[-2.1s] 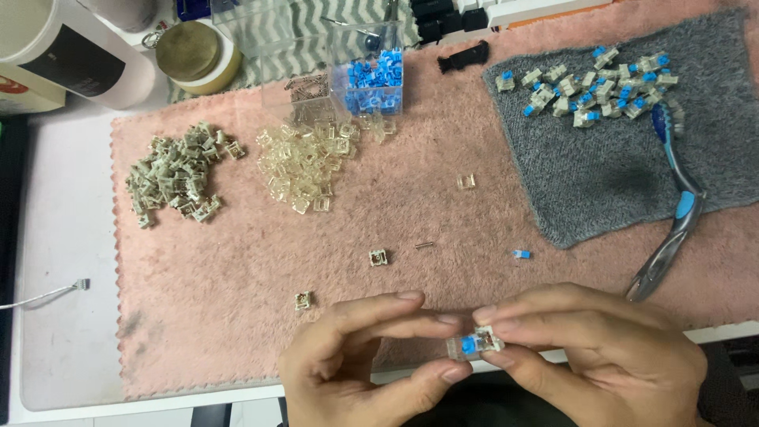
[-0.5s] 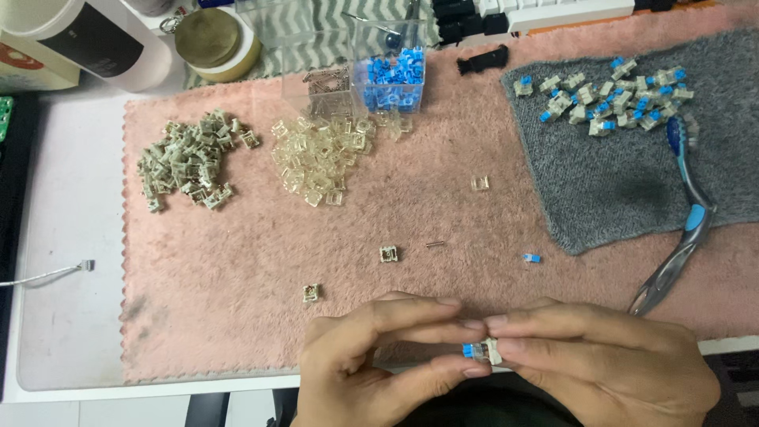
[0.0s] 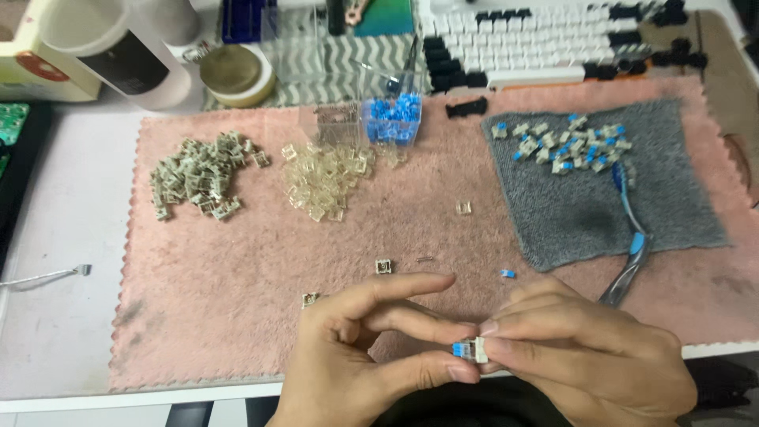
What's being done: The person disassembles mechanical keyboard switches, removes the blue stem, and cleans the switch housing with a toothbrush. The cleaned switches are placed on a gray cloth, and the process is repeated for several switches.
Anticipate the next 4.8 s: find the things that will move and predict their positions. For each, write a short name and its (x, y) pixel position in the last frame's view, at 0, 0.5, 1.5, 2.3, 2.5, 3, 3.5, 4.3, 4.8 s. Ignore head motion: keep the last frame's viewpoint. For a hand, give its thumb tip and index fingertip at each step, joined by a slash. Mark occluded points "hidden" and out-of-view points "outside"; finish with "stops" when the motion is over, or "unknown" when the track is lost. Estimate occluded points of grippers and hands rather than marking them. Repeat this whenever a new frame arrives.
keyboard switch with blue stem: (471, 350) (440, 339) (425, 297) (430, 310) (426, 315) (437, 327) (445, 346) (440, 340) (432, 324)
left hand: (463, 374)/(451, 281) (435, 363)/(426, 261) (430, 325)/(425, 271) (435, 333)/(449, 309) (439, 333)/(451, 314) (430, 336)/(433, 313) (429, 361)/(434, 344) (431, 354)/(441, 332) (439, 343)/(442, 319)
right hand: (508, 382)/(490, 345) (490, 362)/(454, 339) (451, 301)/(436, 287) (455, 322)/(434, 307) (455, 328)/(430, 311) (458, 335)/(454, 300) (459, 361)/(463, 343) (456, 341)/(455, 336) (446, 327)/(446, 323)

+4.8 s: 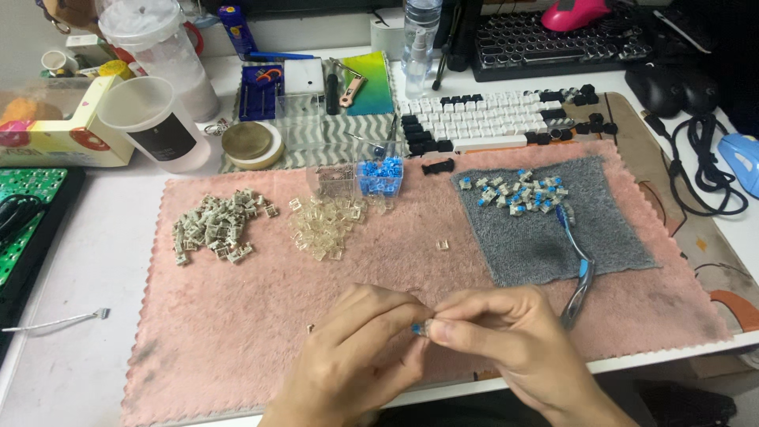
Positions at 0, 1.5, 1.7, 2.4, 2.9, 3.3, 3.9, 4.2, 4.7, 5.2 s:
keyboard switch with blue stem: (422, 329) (446, 348) (445, 351) (457, 328) (467, 308) (469, 273) (577, 202) (573, 202) (565, 202) (565, 202)
beige switch bottom housing: (381, 297) (381, 297) (381, 297) (381, 297) (381, 297) (381, 297) (381, 297) (381, 297) (384, 294) (390, 281)
left hand: (429, 337)/(429, 317) (430, 351)/(464, 339) (429, 355)/(461, 345) (439, 336)/(448, 332) (440, 346)/(437, 309) (454, 358)/(454, 288) (340, 330)/(346, 298) (359, 332)/(352, 290) (383, 298)/(382, 289) (375, 279)/(379, 276)
right hand: (434, 336)/(433, 332) (454, 353)/(448, 321) (452, 361)/(453, 326) (465, 334)/(451, 319) (474, 317)/(464, 307) (486, 276)/(480, 263) (582, 208)/(584, 192) (535, 214)/(527, 199) (414, 294)/(417, 287) (427, 282)/(419, 274)

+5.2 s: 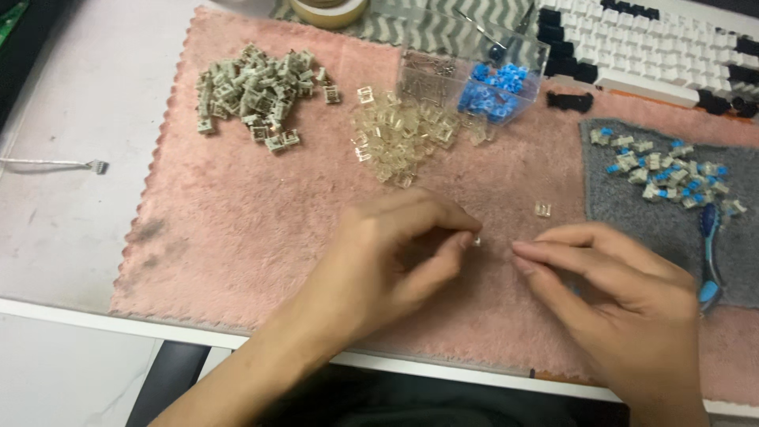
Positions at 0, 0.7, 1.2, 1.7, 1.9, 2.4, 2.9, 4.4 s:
beige switch bottom housing: (473, 241) (503, 274) (501, 274) (502, 276) (505, 278) (502, 275) (504, 277) (500, 283)
small metal spring: (499, 262) (519, 279) (514, 276) (512, 278) (512, 281) (508, 277) (511, 279) hidden
blue switch stem: (576, 289) (576, 289) (576, 289) (576, 289) (576, 289) (576, 289) hidden (514, 289)
left hand: (469, 239)/(475, 236) (510, 296)/(524, 225) (512, 293)/(520, 263) (513, 289)/(523, 264) (516, 290)/(525, 268) (514, 286)/(522, 267) (515, 289)/(524, 269) (507, 297)/(509, 274)
right hand: (523, 258)/(517, 245) (526, 288)/(539, 275) (533, 286)/(538, 281) (526, 286)/(530, 282) (523, 288)/(533, 276) (583, 310)/(577, 289) (576, 303)/(545, 281) (527, 296)/(520, 277)

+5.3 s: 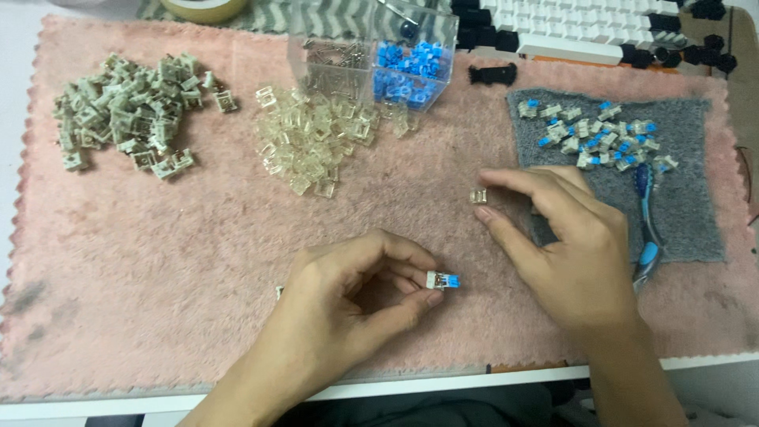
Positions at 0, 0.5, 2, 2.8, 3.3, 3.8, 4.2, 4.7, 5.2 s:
blue switch stem: (451, 281) (450, 279) (443, 270) (443, 273) (446, 274) (449, 275) (451, 271) (452, 263) (451, 275)
clear switch top housing: (479, 196) (486, 209) (484, 262) (458, 272) (458, 273) (451, 274) (447, 271) (450, 267) (449, 277)
left hand: (439, 300)/(438, 274) (441, 299)/(438, 276) (430, 295)/(421, 259) (427, 297)/(421, 259) (432, 296)/(423, 262) (432, 297)/(424, 263) (433, 296)/(425, 273) (428, 294)/(438, 261) (427, 297)/(436, 269)
right hand: (482, 208)/(484, 179) (484, 223)/(485, 182) (484, 285)/(511, 245) (453, 297)/(479, 259) (456, 296)/(480, 255) (451, 300)/(475, 257) (445, 292)/(453, 266) (455, 269)/(457, 255) (449, 281)/(457, 267)

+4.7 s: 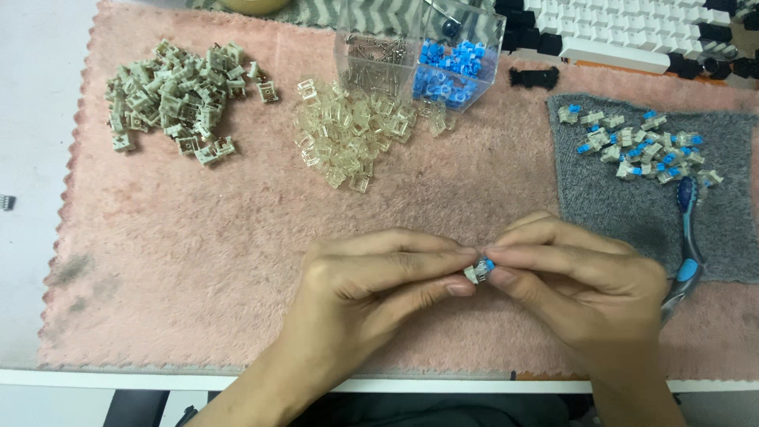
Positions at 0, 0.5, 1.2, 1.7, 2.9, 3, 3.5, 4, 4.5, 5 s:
beige switch bottom housing: (473, 274) (474, 280) (464, 275) (473, 286) (473, 289) (472, 287) (465, 294) (471, 296) (482, 300) (477, 296)
blue switch stem: (487, 264) (486, 276) (473, 276) (481, 288) (487, 285) (487, 288) (489, 290) (492, 292) (495, 294) (501, 296)
clear switch top housing: (483, 269) (482, 279) (471, 277) (479, 288) (483, 289) (482, 288) (474, 294) (480, 297) (491, 297) (486, 295)
left hand: (464, 294)/(476, 261) (462, 297)/(472, 270) (455, 292)/(462, 267) (462, 300)/(481, 270) (459, 304)/(474, 283) (462, 305)/(467, 275) (448, 306)/(450, 283) (460, 313)/(460, 284) (472, 321)/(475, 292) (471, 317)/(472, 286)
right hand: (487, 272)/(491, 258) (481, 283)/(491, 270) (471, 279)/(481, 265) (479, 286)/(489, 279) (481, 295)/(486, 274) (483, 293)/(486, 275) (474, 296)/(472, 277) (482, 304)/(477, 283) (498, 294)/(503, 278) (501, 320)/(495, 295)

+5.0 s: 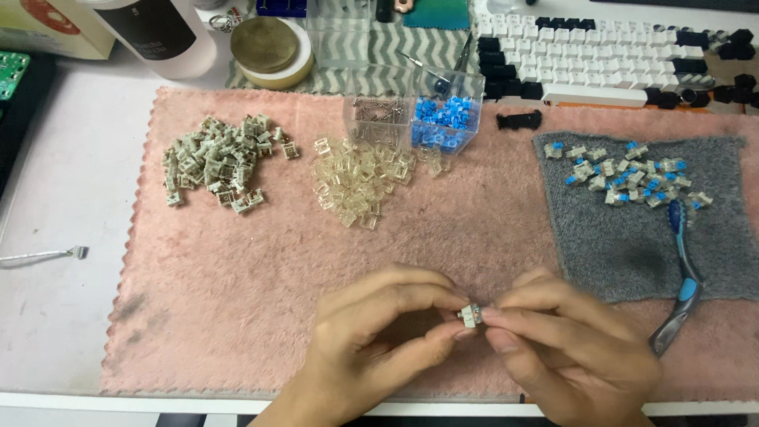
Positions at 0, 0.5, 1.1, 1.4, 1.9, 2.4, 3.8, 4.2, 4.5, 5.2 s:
beige switch bottom housing: (470, 316) (486, 319) (702, 176) hidden hidden hidden hidden hidden hidden hidden
beige switch bottom housing: hidden hidden hidden (341, 318) (337, 316) (411, 311) (399, 303) (399, 303) (399, 303) hidden
beige switch bottom housing: (248, 202) (248, 202) (248, 202) (248, 202) (248, 202) (248, 202) hidden hidden (347, 237) (403, 307)
blue and gray toothbrush: (688, 288) (688, 288) (688, 288) (688, 288) (688, 288) (688, 288) (688, 288) (682, 293) (703, 305) (564, 368)
left hand: (463, 333)/(462, 307) (476, 329)/(479, 309) (450, 322)/(468, 306) (401, 319)/(380, 279) (345, 331)/(336, 320) (416, 326)/(406, 308) (263, 208)/(266, 190) (260, 194)/(258, 189) (344, 253)/(335, 234) (420, 329)/(417, 291)
right hand: (495, 338)/(489, 315) (478, 335)/(490, 298) (703, 185)/(708, 164) (703, 180)/(706, 165) (519, 251)/(509, 238) (441, 263)/(429, 241) (713, 283)/(675, 262) (700, 308)/(664, 274) (720, 326)/(707, 293) (532, 339)/(527, 302)

